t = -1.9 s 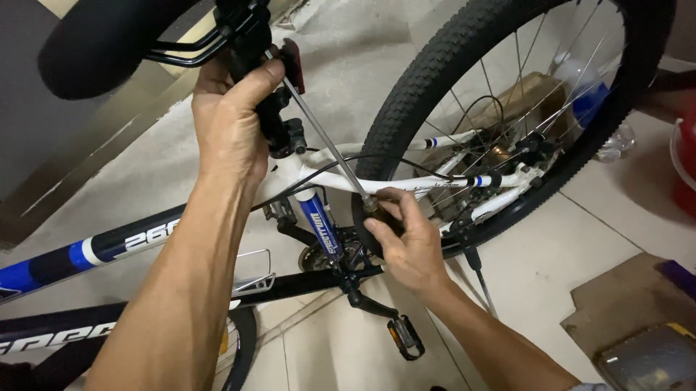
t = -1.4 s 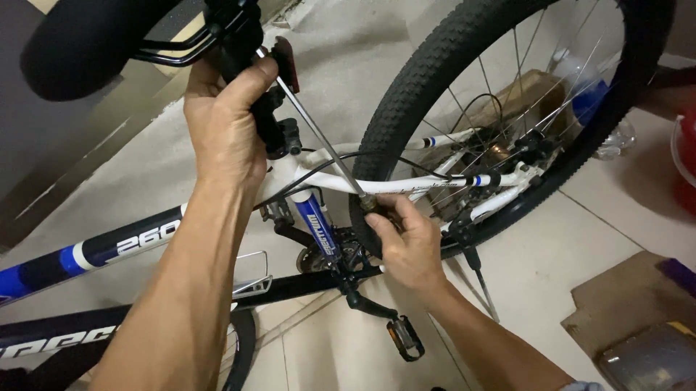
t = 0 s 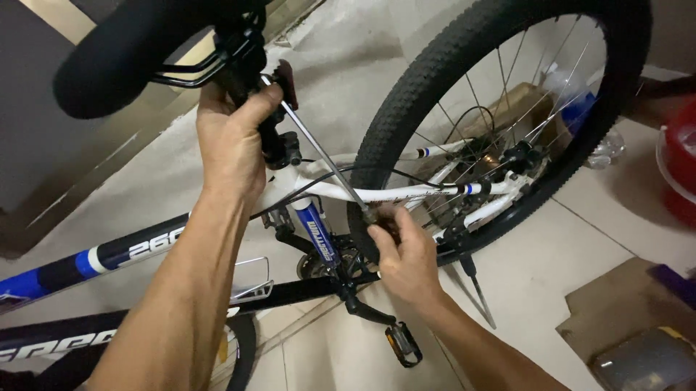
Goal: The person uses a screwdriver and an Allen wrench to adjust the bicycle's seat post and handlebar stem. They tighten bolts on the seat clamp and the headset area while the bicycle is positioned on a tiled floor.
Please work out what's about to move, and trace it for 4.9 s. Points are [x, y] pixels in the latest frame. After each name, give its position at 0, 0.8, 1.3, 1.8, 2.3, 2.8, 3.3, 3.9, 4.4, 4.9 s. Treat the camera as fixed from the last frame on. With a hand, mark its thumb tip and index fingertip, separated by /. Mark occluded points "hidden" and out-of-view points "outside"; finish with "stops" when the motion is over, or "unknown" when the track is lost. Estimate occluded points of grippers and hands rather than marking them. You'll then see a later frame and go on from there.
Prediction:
olive-green screwdriver handle: [383, 227] outside outside outside outside outside [194, 267] [205, 141] [219, 144] [232, 137]
long straight metal screwdriver shaft: [314, 143] outside outside outside outside outside [309, 187] [302, 142] [304, 138] [323, 125]
left hand: [278, 93]/[249, 70] outside [72, 360]/outside outside outside outside [220, 258]/[231, 243] [231, 141]/[238, 133] [245, 134]/[245, 141] [252, 130]/[244, 129]
right hand: [374, 229]/[375, 216] outside outside outside outside [310, 366]/[308, 372] [277, 138]/[267, 125] [254, 118]/[267, 101] [273, 114]/[277, 106] [300, 16]/[301, 41]

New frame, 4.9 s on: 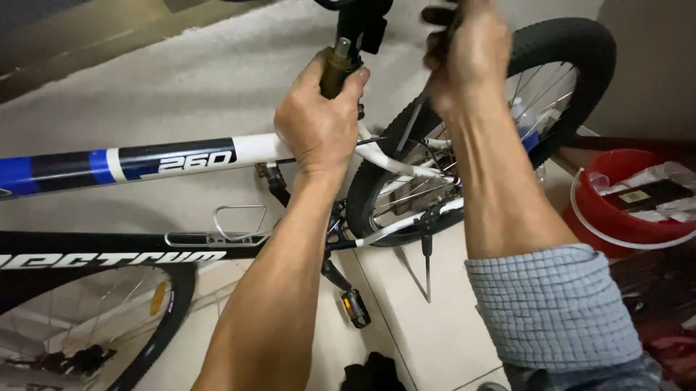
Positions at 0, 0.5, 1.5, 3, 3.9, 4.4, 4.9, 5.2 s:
olive-green screwdriver handle: [336, 71] [328, 75] [313, 57] [303, 55] stops
long straight metal screwdriver shaft: [426, 87] [464, 62] [376, 84] [363, 85] [366, 81] stops
left hand: [363, 70]/[348, 67] [364, 76]/[349, 68] [357, 58]/[343, 54] [352, 41]/[344, 58] [354, 40]/[346, 51] [353, 41]/[343, 54] [355, 41]/[341, 67] [352, 41]/[343, 56]
right hand: outside/[438, 3] outside/[546, 4] [367, 51]/[359, 64] [364, 41]/[364, 43] [366, 42]/[369, 44] [360, 40]/[373, 46] [360, 40]/[374, 52] [359, 42]/[373, 46]

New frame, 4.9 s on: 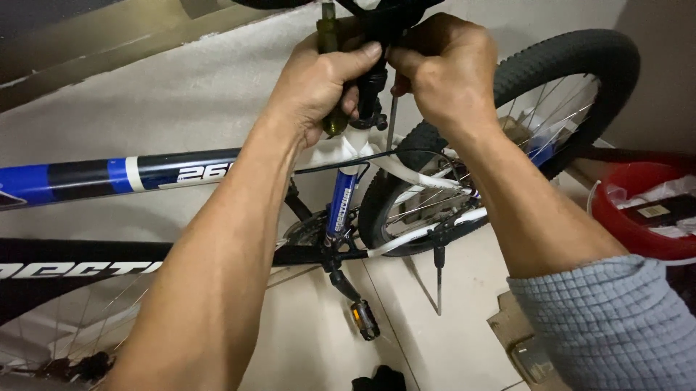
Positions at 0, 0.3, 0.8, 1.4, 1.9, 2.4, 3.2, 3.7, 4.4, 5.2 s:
olive-green screwdriver handle: [331, 63] [330, 65] [332, 65] [331, 65] [331, 68] [319, 58] outside outside outside outside
long straight metal screwdriver shaft: [395, 91] [395, 93] [395, 91] [397, 92] [397, 94] [425, 97] outside outside outside outside
left hand: [383, 50]/[367, 76] [380, 50]/[369, 65] [384, 51]/[367, 73] [382, 52]/[364, 74] [383, 50]/[370, 64] [362, 53]/[350, 63] outside outside outside outside
right hand: [387, 49]/[401, 61] [385, 51]/[400, 55] [390, 50]/[402, 49] [391, 52]/[401, 57] [390, 52]/[401, 56] [446, 62]/[449, 56] outside outside outside outside

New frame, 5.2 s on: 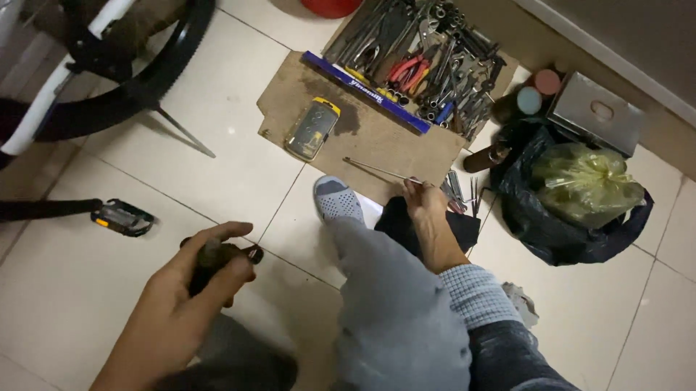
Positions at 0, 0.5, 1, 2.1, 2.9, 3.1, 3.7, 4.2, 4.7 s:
olive-green screwdriver handle: [209, 264] [231, 168] [272, 187] [278, 217] [262, 222] [253, 228] [272, 232] [269, 231] [300, 234]
long straight metal screwdriver shaft: [386, 172] [373, 183] [352, 213] hidden [369, 170] [369, 174] [382, 185] stops
left hand: [241, 259]/[250, 233] [263, 169]/[256, 146] [297, 185]/[294, 161] [305, 224]/[303, 198] [288, 230]/[291, 215] [280, 234]/[285, 217] [296, 243]/[296, 231] [295, 238]/[295, 224] [321, 238]/[331, 229]
right hand: [422, 187]/[423, 174] [401, 199]/[413, 199] [364, 181]/[368, 166] [327, 191]/[326, 205] [385, 162]/[383, 175] [384, 179]/[387, 182] [447, 212]/[454, 211] [450, 199]/[458, 202] [462, 209]/[467, 199]

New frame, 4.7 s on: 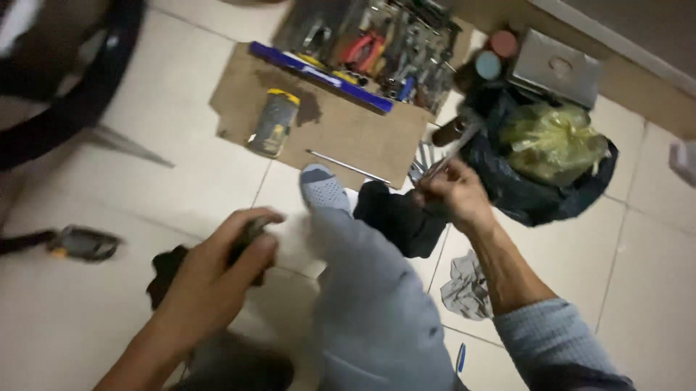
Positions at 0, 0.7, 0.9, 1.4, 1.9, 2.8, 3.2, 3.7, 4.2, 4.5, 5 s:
olive-green screwdriver handle: [248, 238] outside outside outside outside outside outside outside outside outside [141, 389]
L-shaped Allen wrench: [449, 155] [350, 217] [329, 204] [297, 240] [287, 246] [266, 248] [257, 266] [66, 250] [56, 227] [56, 287] [64, 286]
left hand: [271, 238]/[284, 226] outside/[247, 336] outside/[228, 344] outside outside/[202, 389] outside/[191, 339] outside/[226, 375] outside/[125, 305] outside outside outside
right hand: [426, 182]/[431, 172] outside outside outside outside [151, 316]/[181, 347] outside/[159, 389] outside outside/[33, 331] outside/[73, 334] outside/[66, 353]

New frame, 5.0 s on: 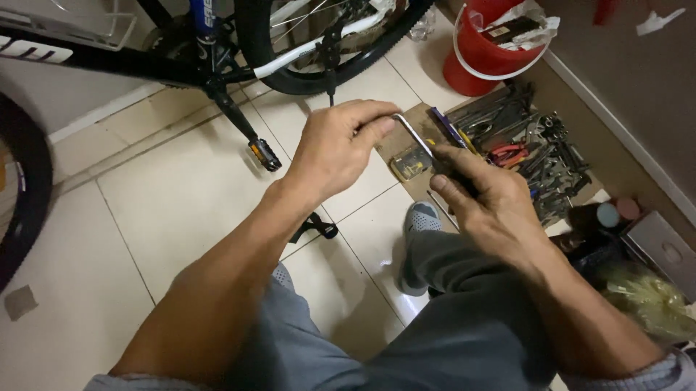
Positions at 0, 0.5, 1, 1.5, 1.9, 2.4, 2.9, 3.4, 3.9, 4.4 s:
olive-green screwdriver handle: [457, 182] [446, 194] [436, 201] [436, 205] [427, 168] outside outside outside outside outside
L-shaped Allen wrench: [412, 133] [407, 170] [404, 182] [398, 156] [384, 79] outside outside outside outside outside
left hand: [393, 123]/[399, 109] [399, 169]/[401, 157] [398, 181]/[406, 177] [386, 128]/[387, 129] [372, 61]/[376, 43] outside outside outside outside outside
right hand: [435, 182]/[432, 150] [425, 203]/[412, 167] [418, 213]/[402, 184] [415, 194]/[409, 170] [405, 131]/[391, 100] outside outside outside outside outside

